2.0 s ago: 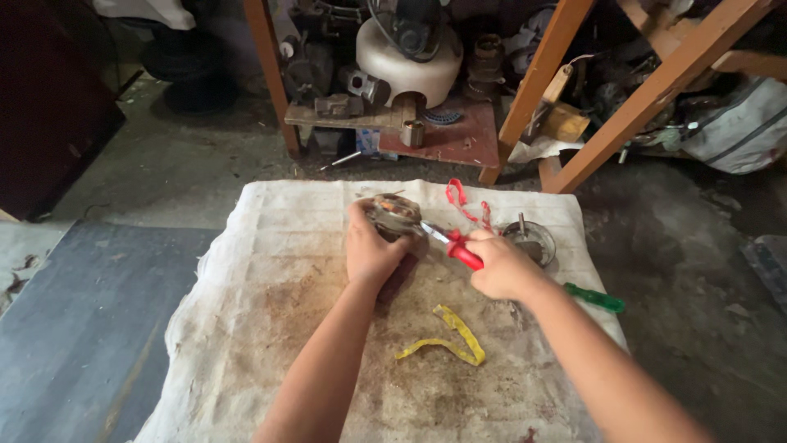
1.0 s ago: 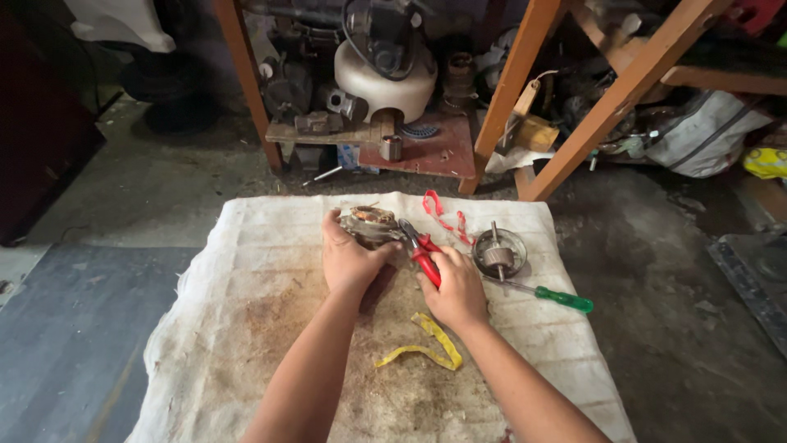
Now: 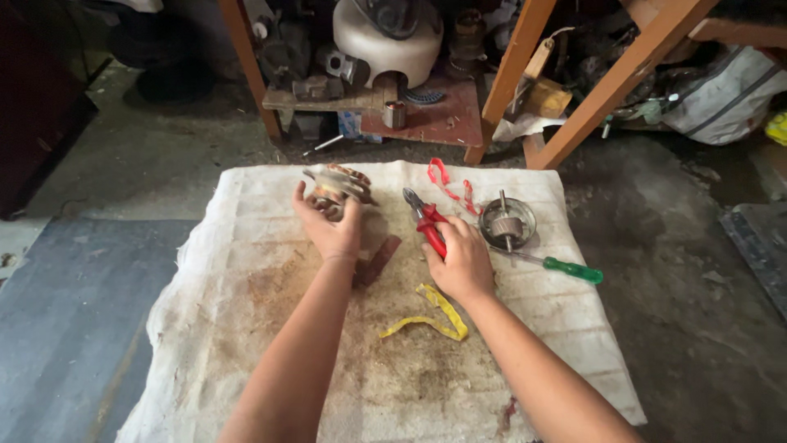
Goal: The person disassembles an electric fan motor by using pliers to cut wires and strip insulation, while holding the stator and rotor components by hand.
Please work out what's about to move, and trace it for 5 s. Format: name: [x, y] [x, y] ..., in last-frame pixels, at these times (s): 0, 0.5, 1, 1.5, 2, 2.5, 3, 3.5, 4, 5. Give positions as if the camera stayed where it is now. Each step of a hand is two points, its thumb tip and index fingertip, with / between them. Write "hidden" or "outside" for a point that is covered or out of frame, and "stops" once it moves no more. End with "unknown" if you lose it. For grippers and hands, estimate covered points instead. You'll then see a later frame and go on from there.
round motor stator with copper windings: [341, 188] [386, 194] stops
red-handled cutting pliers: [428, 221] [433, 222] [444, 213] [428, 222] [422, 219] [432, 197] [427, 184] [432, 206] [424, 225] [429, 236]
left hand: [352, 197]/[303, 180] [398, 210]/[377, 167] [387, 209]/[375, 180] [369, 211]/[375, 191] [381, 214]/[376, 189] [381, 216]/[377, 193] [381, 216]/[377, 193] [380, 215]/[376, 193] [380, 215]/[377, 193] [377, 219]/[391, 193]
right hand: [426, 247]/[438, 227] [427, 243]/[443, 223] [433, 235]/[449, 225] [433, 247]/[440, 234] [438, 248]/[434, 217] [461, 223]/[451, 197] [456, 190]/[442, 167] [465, 225]/[465, 220] [447, 262]/[434, 255] [454, 248]/[449, 223]

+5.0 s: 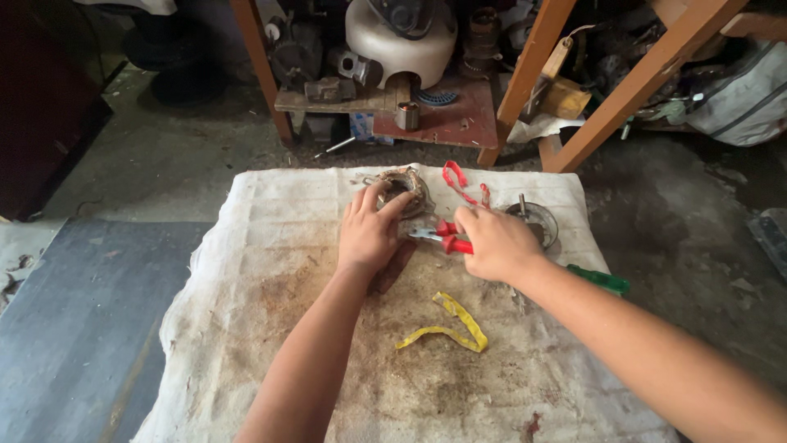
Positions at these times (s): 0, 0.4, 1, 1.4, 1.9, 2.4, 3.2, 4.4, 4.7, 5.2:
red-handled cutting pliers: [448, 237] [458, 211] [460, 199] [456, 187] [452, 180] [455, 185] [450, 212] [435, 200] [436, 198] [443, 207]
left hand: [395, 219]/[409, 193] [394, 230]/[412, 201] [400, 221]/[412, 203] [400, 222]/[412, 205] [399, 221]/[412, 206] [398, 223]/[412, 205] [404, 220]/[397, 189] [405, 226]/[389, 203] stops
right hand: [474, 250]/[469, 225] [476, 232]/[467, 218] [483, 224]/[475, 206] [482, 198]/[471, 183] [482, 189]/[471, 183] [484, 186]/[484, 184] [474, 238]/[465, 222] [471, 217]/[467, 205] [464, 198]/[466, 197] [475, 224]/[479, 219]

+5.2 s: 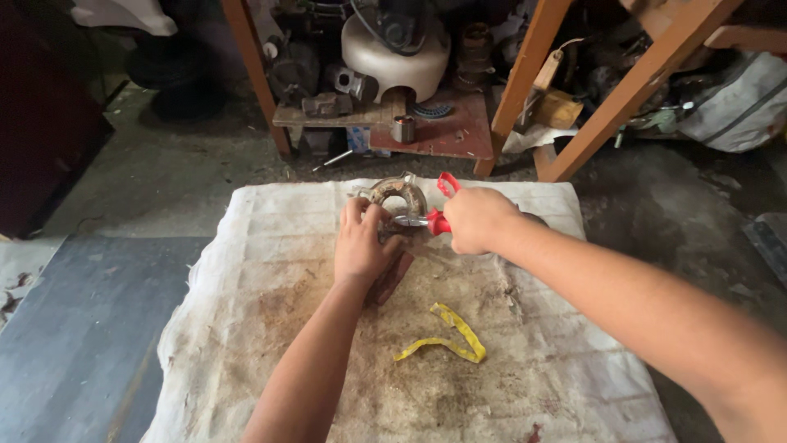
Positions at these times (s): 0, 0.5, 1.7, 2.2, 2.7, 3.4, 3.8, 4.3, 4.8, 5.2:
red-handled cutting pliers: [437, 221] [441, 229] [438, 222] [431, 219] [432, 220] [419, 230] [457, 232] [451, 234] stops
left hand: [399, 240]/[385, 218] [402, 238]/[388, 213] [398, 238]/[386, 215] [397, 239]/[386, 215] [398, 238]/[384, 215] [395, 237]/[386, 212] [398, 225]/[387, 198] [394, 227]/[397, 206] [392, 217]/[395, 210] [394, 210]/[394, 207]
right hand: [469, 238]/[473, 232] [455, 252]/[452, 256] [467, 246]/[460, 229] [461, 235]/[458, 223] [466, 234]/[464, 231] [440, 243]/[432, 226] [446, 257]/[454, 233] [438, 254]/[449, 231] stops

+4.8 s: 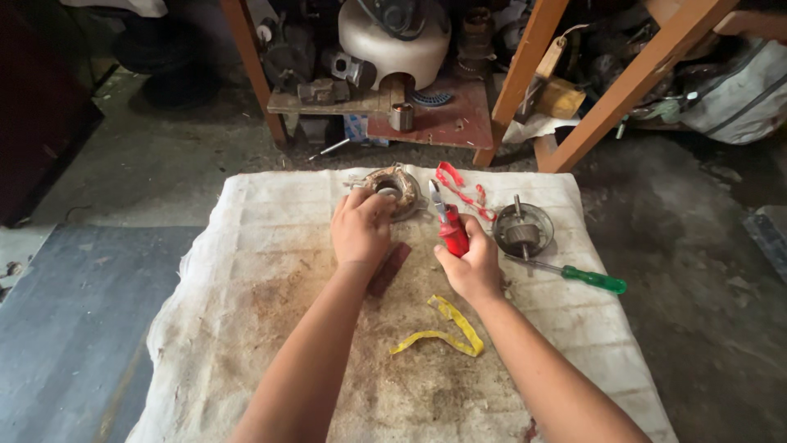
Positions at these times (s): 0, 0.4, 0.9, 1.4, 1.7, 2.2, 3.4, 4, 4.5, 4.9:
round motor stator with copper windings: [390, 193] [394, 196] [398, 195] [401, 197] [399, 194] [390, 197] [401, 207] stops
left hand: [388, 209]/[391, 202] [390, 201]/[390, 198] [380, 201]/[394, 198] [392, 203]/[393, 196] [391, 197]/[387, 188] [366, 211]/[383, 199] [397, 212]/[393, 209] [396, 210]/[397, 206] [388, 214]/[395, 214] [383, 213]/[394, 213]

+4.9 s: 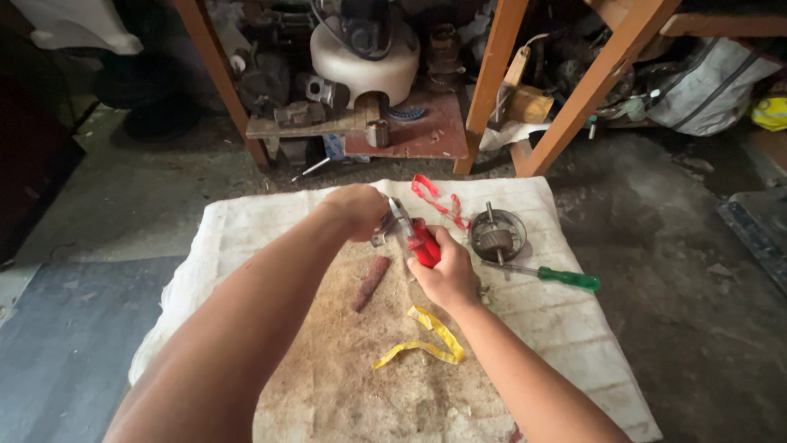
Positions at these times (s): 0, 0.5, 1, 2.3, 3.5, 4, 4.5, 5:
round motor stator with copper windings: [380, 221] [369, 211] [369, 216] [361, 207] [364, 220] [347, 218] [365, 225] [361, 226]
left hand: [360, 227]/[371, 227] [347, 224]/[354, 212] [365, 231]/[361, 201] [372, 217]/[348, 214] [371, 242]/[336, 201] [373, 231]/[323, 199] [389, 250]/[345, 193] [378, 241]/[332, 198]
right hand: [409, 257]/[422, 231] [411, 257]/[422, 233] [412, 255]/[423, 232] [423, 257]/[435, 243] [420, 258]/[430, 244] [414, 260]/[409, 250] [417, 260]/[415, 244] [422, 265]/[417, 239]

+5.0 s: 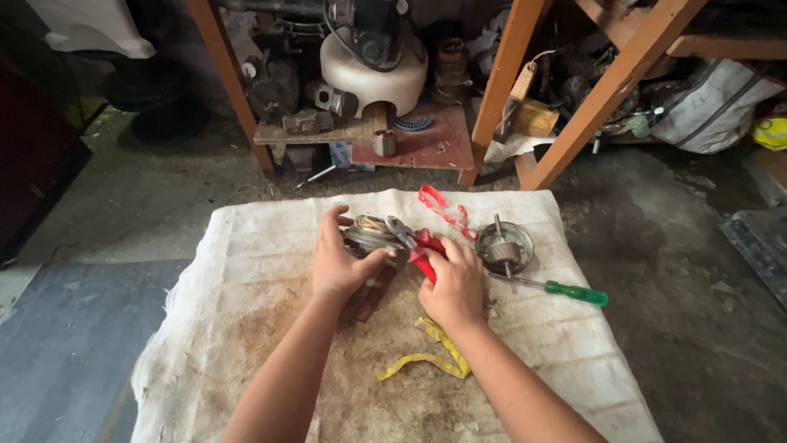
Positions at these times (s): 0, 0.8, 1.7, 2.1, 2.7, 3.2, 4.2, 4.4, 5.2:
round motor stator with copper windings: [371, 237] [378, 237] [375, 234] [377, 235] [378, 235] [376, 232] [361, 226] [361, 225] [371, 239]
red-handled cutting pliers: [421, 249] [439, 226] [432, 233] [433, 221] [435, 226] [431, 222] [412, 212] [410, 207] [422, 239]
left hand: [388, 253]/[344, 208] [388, 253]/[354, 215] [390, 247]/[359, 213] [390, 249]/[363, 216] [387, 252]/[366, 217] [387, 253]/[365, 220] [360, 218]/[343, 213] [363, 219]/[339, 212] [359, 245]/[361, 224]
right hand: [432, 278]/[427, 252] [466, 246]/[459, 221] [447, 255]/[452, 246] [457, 247]/[456, 228] [467, 254]/[463, 235] [456, 250]/[456, 237] [436, 230]/[422, 205] [435, 221]/[412, 187] [456, 282]/[426, 239]

